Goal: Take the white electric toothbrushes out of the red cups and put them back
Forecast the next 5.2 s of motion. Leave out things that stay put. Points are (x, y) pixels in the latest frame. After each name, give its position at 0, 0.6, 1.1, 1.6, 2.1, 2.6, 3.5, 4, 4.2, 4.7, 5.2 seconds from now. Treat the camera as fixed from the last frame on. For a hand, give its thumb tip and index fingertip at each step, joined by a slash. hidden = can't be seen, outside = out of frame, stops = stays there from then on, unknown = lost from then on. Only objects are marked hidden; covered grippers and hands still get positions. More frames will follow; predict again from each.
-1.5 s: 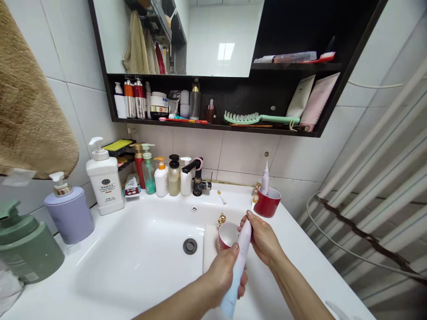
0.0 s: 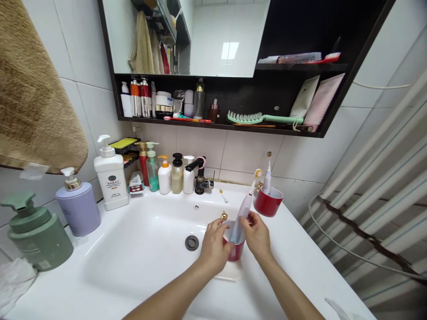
pink and blue electric toothbrush: (241, 218) (249, 190) (248, 177) (243, 177) stops
Hello Kitty electric toothbrush: (268, 181) (268, 181) (268, 181) (268, 181) (268, 181) (268, 181) (281, 189) (272, 232) (244, 228) (235, 224) (218, 221)
red cup with gold handle: (234, 243) (244, 213) (246, 197) stops
red cup with gold handle: (268, 201) (268, 201) (268, 201) (268, 201) (268, 201) (268, 201) (276, 208) (256, 249) (235, 255) (223, 248) (227, 236)
white and yellow toothbrush head: (256, 180) (252, 166) (251, 156) (244, 155) stops
white and yellow toothbrush head: (270, 159) (270, 159) (270, 159) (270, 159) (270, 159) (270, 159) (284, 174) (293, 195) (257, 197) (246, 197) (205, 166)
left hand: (231, 245)/(233, 230) (245, 217)/(246, 215) (245, 195)/(247, 192) (247, 186)/(238, 167) (279, 187)/(265, 168) (236, 187)/(254, 230) (235, 249)/(239, 270) (245, 232)/(240, 223) (245, 233)/(242, 217) (235, 229)/(236, 223) (218, 210)/(217, 206)
right hand: (242, 216)/(242, 212) (248, 197)/(248, 196) (248, 183)/(247, 182) (258, 184)/(264, 168) (310, 197)/(303, 172) (279, 202)/(271, 237) (293, 209)/(293, 215) (267, 263)/(270, 253) (242, 259)/(242, 249) (231, 247)/(227, 238) (240, 226)/(237, 214)

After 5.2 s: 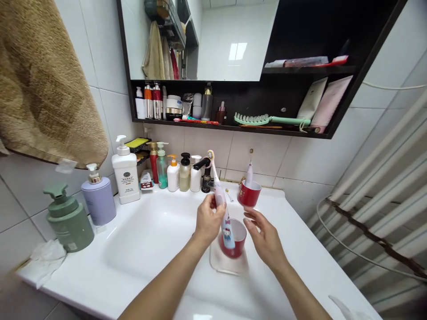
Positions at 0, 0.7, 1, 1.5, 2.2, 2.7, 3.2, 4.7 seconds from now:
Hello Kitty electric toothbrush: (224, 216) (241, 249) (241, 246) (244, 253) (230, 240) (232, 238) (233, 243) (243, 258)
white and yellow toothbrush head: (213, 164) (255, 196) (259, 200) (260, 202) (226, 193) (226, 192) (225, 196) (225, 196)
white and yellow toothbrush head: (229, 195) (229, 195) (229, 195) (229, 195) (229, 195) (229, 195) (240, 195) (261, 204)
left hand: (225, 205)/(224, 202) (241, 231)/(247, 245) (243, 233)/(246, 248) (245, 236)/(247, 253) (224, 218)/(236, 232) (226, 218)/(237, 232) (230, 222)/(240, 238) (239, 232)/(250, 257)
right hand: (245, 220)/(242, 210) (252, 208)/(246, 211) (254, 209)/(249, 210) (255, 209)/(252, 212) (226, 195)/(226, 197) (226, 193)/(225, 193) (238, 201)/(236, 203) (257, 206)/(256, 216)

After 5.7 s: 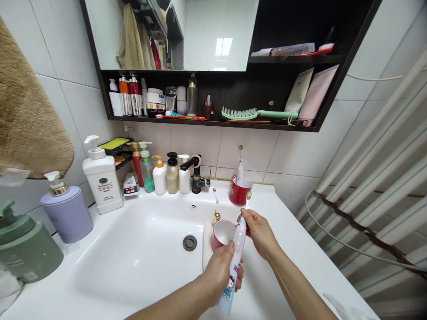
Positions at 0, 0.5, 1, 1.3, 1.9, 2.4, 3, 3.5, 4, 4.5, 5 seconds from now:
pink and blue electric toothbrush: (240, 174) (240, 174) (240, 174) (240, 174) (240, 174) (240, 174) (240, 174) (240, 198) (240, 211) (233, 248) (241, 261)
Hello Kitty electric toothbrush: (234, 265) (232, 260) (232, 258) (234, 261) (238, 221) (269, 201) (269, 179) stops
red cup with gold handle: (240, 192) (240, 192) (240, 192) (240, 192) (240, 192) (240, 192) (240, 192) (243, 218) (233, 246) (227, 238) (227, 238)
red cup with gold handle: (224, 236) (224, 236) (224, 236) (224, 236) (228, 242) (264, 222) (266, 201) stops
white and yellow toothbrush head: (241, 152) (241, 152) (241, 152) (241, 152) (241, 152) (241, 152) (241, 152) (245, 170) (259, 174) (243, 192) (258, 203)
white and yellow toothbrush head: (247, 203) (249, 199) (251, 197) (249, 198) (256, 184) (280, 168) (274, 157) stops
left hand: (229, 237)/(240, 259) (233, 237)/(238, 257) (232, 234)/(239, 255) (232, 235)/(243, 256) (226, 252)/(230, 242) (269, 228)/(270, 222) (267, 197)/(269, 190) (243, 224)/(245, 219) (233, 260)/(236, 249) (230, 232)/(243, 253) (239, 240)/(246, 263)
right hand: (242, 208)/(242, 220) (243, 207)/(241, 217) (246, 207)/(241, 216) (248, 206)/(241, 216) (240, 213)/(239, 212) (268, 195)/(264, 196) (269, 180)/(266, 182) (250, 195)/(250, 190) (244, 204)/(241, 203) (244, 208)/(235, 207) (253, 205)/(252, 211)

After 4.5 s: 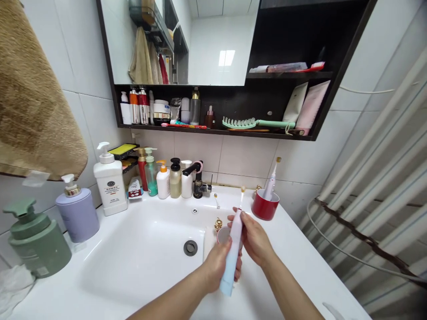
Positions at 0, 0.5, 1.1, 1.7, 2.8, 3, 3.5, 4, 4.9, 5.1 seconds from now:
pink and blue electric toothbrush: (232, 252) (239, 265) (238, 266) (236, 259) (221, 240) (229, 252) (237, 263) (237, 264) (236, 251) (224, 239)
white and yellow toothbrush head: (242, 197) (257, 209) (257, 211) (258, 206) (226, 201) (221, 201) stops
white and yellow toothbrush head: (217, 201) (217, 201) (217, 201) (217, 201) (242, 202) (248, 203) (261, 208) (257, 208) (256, 205) (236, 187)
left hand: (229, 235)/(242, 257) (237, 243)/(244, 267) (238, 244)/(243, 269) (236, 242)/(239, 262) (215, 223)/(227, 237) (227, 233)/(235, 252) (238, 245)/(241, 266) (236, 243)/(242, 267) (237, 242)/(238, 260) (227, 228)/(233, 244)
right hand: (242, 213)/(234, 212) (251, 211)/(250, 216) (253, 211)/(251, 218) (253, 210)/(249, 211) unknown

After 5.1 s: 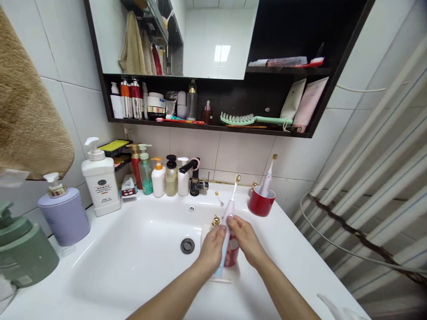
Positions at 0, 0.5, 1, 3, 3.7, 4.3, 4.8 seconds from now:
pink and blue electric toothbrush: (225, 238) (231, 226) (245, 190) (241, 179) stops
Hello Kitty electric toothbrush: (266, 185) (266, 185) (266, 185) (266, 185) (266, 213) (221, 227) (225, 218)
red cup with gold handle: (230, 251) (227, 247) (241, 213) (239, 195) stops
red cup with gold handle: (262, 202) (262, 202) (262, 202) (268, 209) (261, 236) (225, 250) (226, 242)
white and yellow toothbrush head: (236, 185) (237, 189) (250, 166) (246, 157) stops
white and yellow toothbrush head: (273, 162) (273, 162) (273, 162) (273, 162) (274, 178) (217, 193) (232, 182)
left hand: (227, 227)/(233, 242) (224, 256)/(228, 250) (239, 218)/(239, 215) (230, 194)/(246, 226) (221, 242)/(222, 254) (218, 236)/(218, 223) (216, 234)/(214, 220)
right hand: (233, 215)/(229, 224) (229, 221)/(230, 224) (241, 193)/(243, 199) (260, 191)/(259, 198) (262, 237)/(264, 237) (228, 250)/(227, 248) (225, 205)/(224, 200)

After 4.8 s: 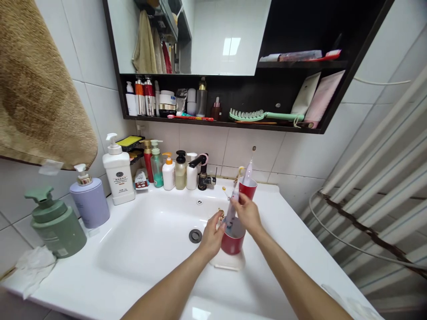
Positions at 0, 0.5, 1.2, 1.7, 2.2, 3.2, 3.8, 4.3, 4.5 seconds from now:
Hello Kitty electric toothbrush: (232, 210) (243, 238) (244, 249) (246, 250) (243, 252) (228, 237) (249, 258) (246, 257) (246, 257)
white and yellow toothbrush head: (225, 191) (225, 191) (225, 191) (225, 191) (225, 191) (225, 191) (267, 202) stops
white and yellow toothbrush head: (240, 176) (260, 188) (261, 197) (262, 198) (263, 199) (222, 189) stops
left hand: (224, 223)/(222, 212) (236, 227)/(250, 246) (241, 229)/(249, 250) (246, 234)/(249, 251) (244, 234)/(249, 253) (223, 216)/(232, 226) (247, 239)/(254, 261) (241, 233)/(255, 260) (242, 234)/(254, 260)
right hand: (232, 197)/(231, 194) (255, 202)/(247, 202) (253, 205)/(252, 209) (254, 205)/(253, 209) (260, 203)/(257, 208) (226, 198)/(223, 196) (265, 205)/(266, 210) (264, 204)/(263, 211) (262, 204)/(262, 210)

